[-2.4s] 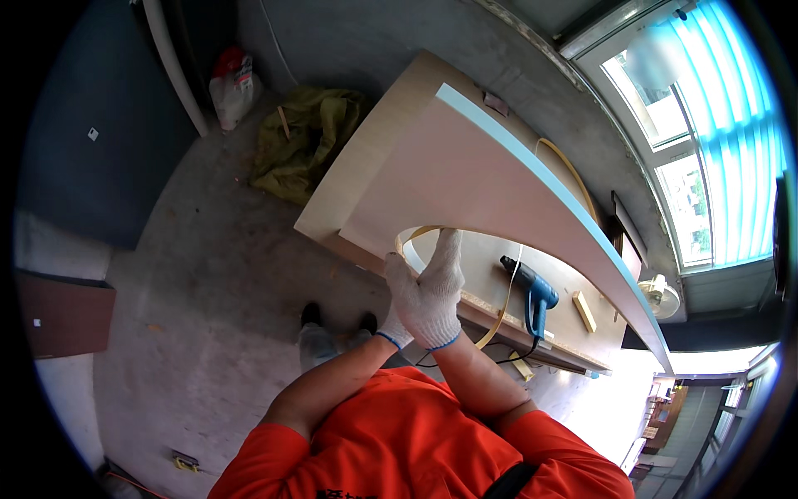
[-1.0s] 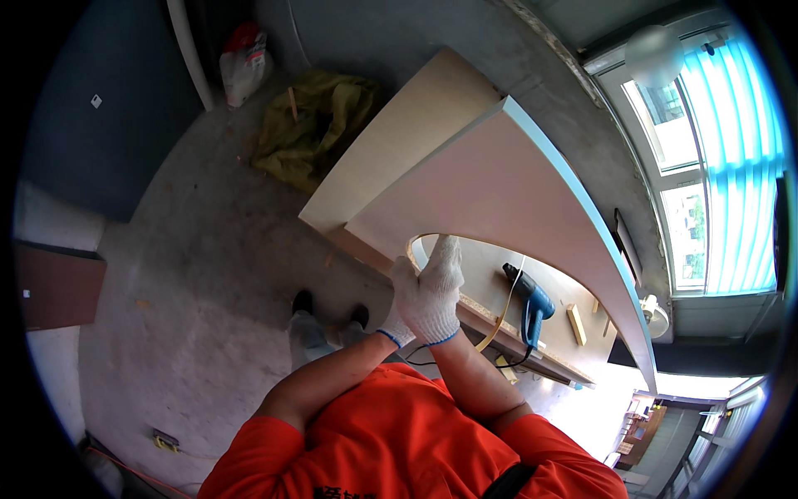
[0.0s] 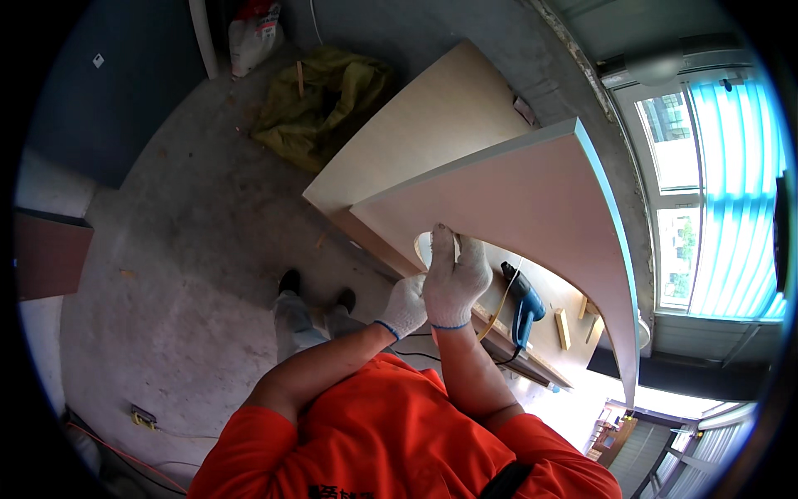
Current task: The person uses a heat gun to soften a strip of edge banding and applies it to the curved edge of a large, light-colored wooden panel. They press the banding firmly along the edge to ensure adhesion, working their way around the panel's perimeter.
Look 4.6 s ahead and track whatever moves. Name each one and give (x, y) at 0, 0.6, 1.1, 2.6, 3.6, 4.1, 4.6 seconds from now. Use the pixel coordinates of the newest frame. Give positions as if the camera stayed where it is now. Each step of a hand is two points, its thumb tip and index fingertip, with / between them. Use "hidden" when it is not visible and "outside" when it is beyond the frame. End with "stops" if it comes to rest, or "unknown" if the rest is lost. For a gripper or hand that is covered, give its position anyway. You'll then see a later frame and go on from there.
left hand: (438, 292)/(437, 288) (434, 284)/(433, 286) (439, 288)/(438, 285) (442, 278)/(436, 261) (442, 283)/(437, 280) (442, 285)/(438, 281) (442, 273)/(439, 268)
right hand: (440, 230)/(445, 225) (437, 224)/(445, 218) (431, 228)/(438, 222) (409, 244)/(420, 238) (413, 236)/(421, 228) (410, 240)/(424, 227) (388, 244)/(426, 225)

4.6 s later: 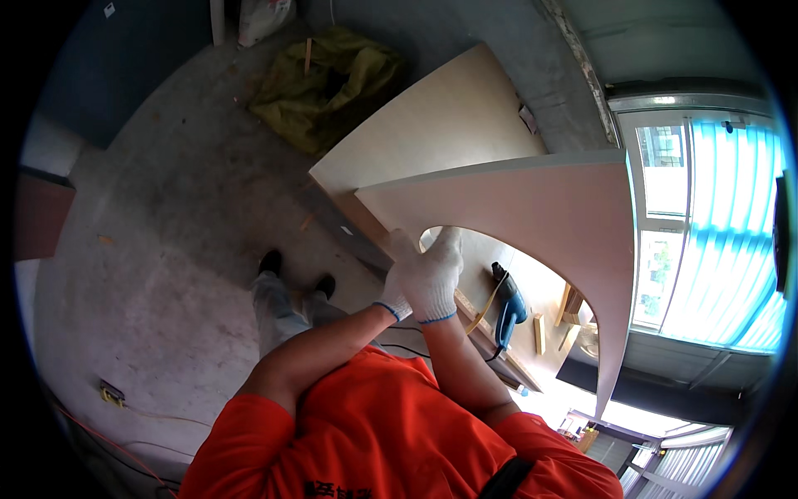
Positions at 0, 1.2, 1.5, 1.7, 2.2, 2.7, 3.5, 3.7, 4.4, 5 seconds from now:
large curved light-colored wooden panel: (549, 217) (549, 217) (549, 217) (549, 217) (549, 217) (536, 253) (541, 253) (548, 253) (576, 243) (563, 256)
long edge banding strip: (494, 296) (519, 320) (523, 320) (520, 324) (510, 325) (506, 318) (505, 315) (508, 313) (502, 320) (485, 329)
left hand: (436, 269)/(433, 264) (423, 265)/(419, 278) (418, 259)/(392, 260) (416, 231)/(360, 198) (412, 210)/(351, 169) (415, 212)/(377, 158) (414, 217)/(386, 161) (423, 211)/(386, 154) (458, 186)/(466, 166) (446, 210)/(448, 196)
right hand: (397, 233)/(435, 218) (432, 283)/(431, 293) (449, 281)/(446, 291) (440, 271)/(438, 281) (431, 264)/(428, 271) (425, 263)/(422, 272) (420, 257)/(418, 267) (420, 255)/(420, 269) (393, 180)/(402, 171) (429, 192)/(428, 188)

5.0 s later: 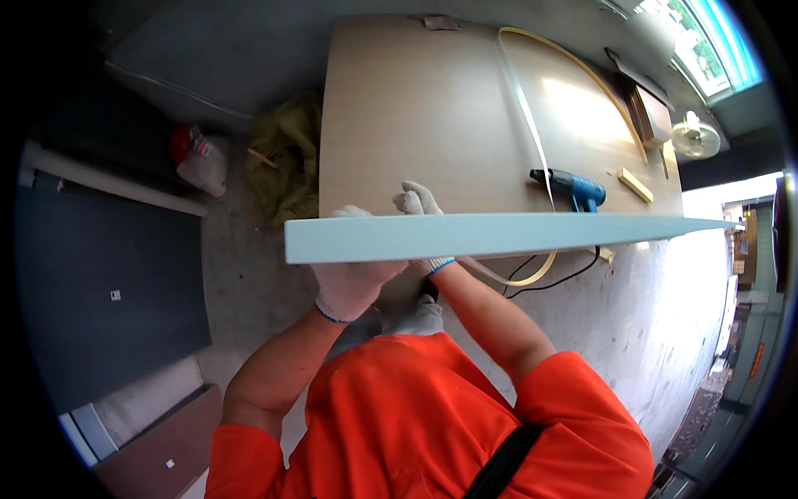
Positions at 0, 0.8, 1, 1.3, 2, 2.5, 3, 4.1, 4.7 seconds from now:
large curved light-colored wooden panel: (480, 235) (492, 201) (522, 194) (575, 194) (553, 222) (545, 176) (545, 178) (537, 229) (534, 326)
long edge banding strip: (552, 256) (560, 243) (559, 239) (574, 256) (567, 251) (572, 255) (554, 245) (627, 209) (579, 190)
left hand: (389, 243)/(379, 233) (362, 236)/(359, 215) (353, 227)/(335, 187) (358, 197)/(353, 165) (352, 246)/(350, 196) (333, 195)/(342, 161) (336, 205)/(349, 177) (394, 269)/(423, 233) (393, 323)/(435, 264)
right hand: (404, 195)/(407, 184) (378, 205)/(385, 191) (403, 191)/(403, 189) (392, 148)/(370, 138) (398, 157)/(372, 139) (408, 139)/(377, 119) (400, 190)/(401, 188) (584, 145)/(561, 108) (437, 166)/(387, 172)

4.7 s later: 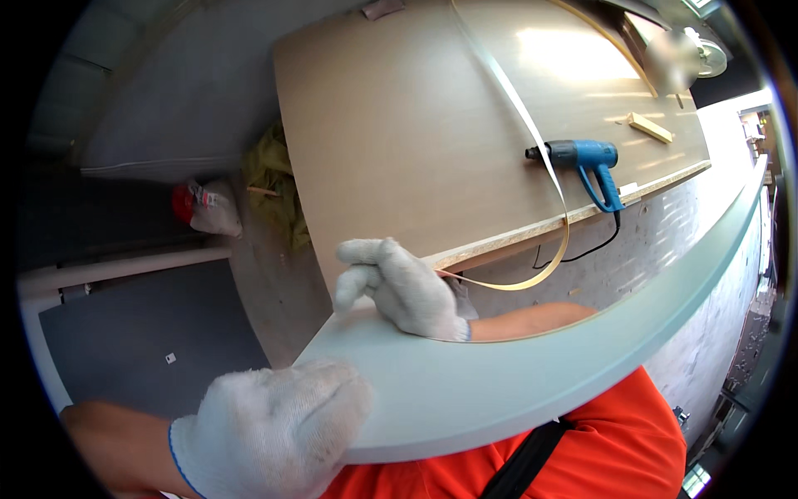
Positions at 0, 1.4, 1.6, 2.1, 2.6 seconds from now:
large curved light-colored wooden panel: (511, 387) (503, 405) (499, 350) (535, 206) (535, 206)
long edge banding strip: (565, 215) (566, 208) (567, 216) (567, 227) (549, 128)
left hand: (343, 438)/(361, 401) (343, 434)/(359, 406) (338, 415)/(346, 395) (378, 454)/(377, 462) (493, 236)/(473, 213)
right hand: (380, 241)/(336, 254) (384, 235)/(391, 221) (412, 239)/(419, 218) (560, 238)/(552, 235) (550, 166)/(540, 161)

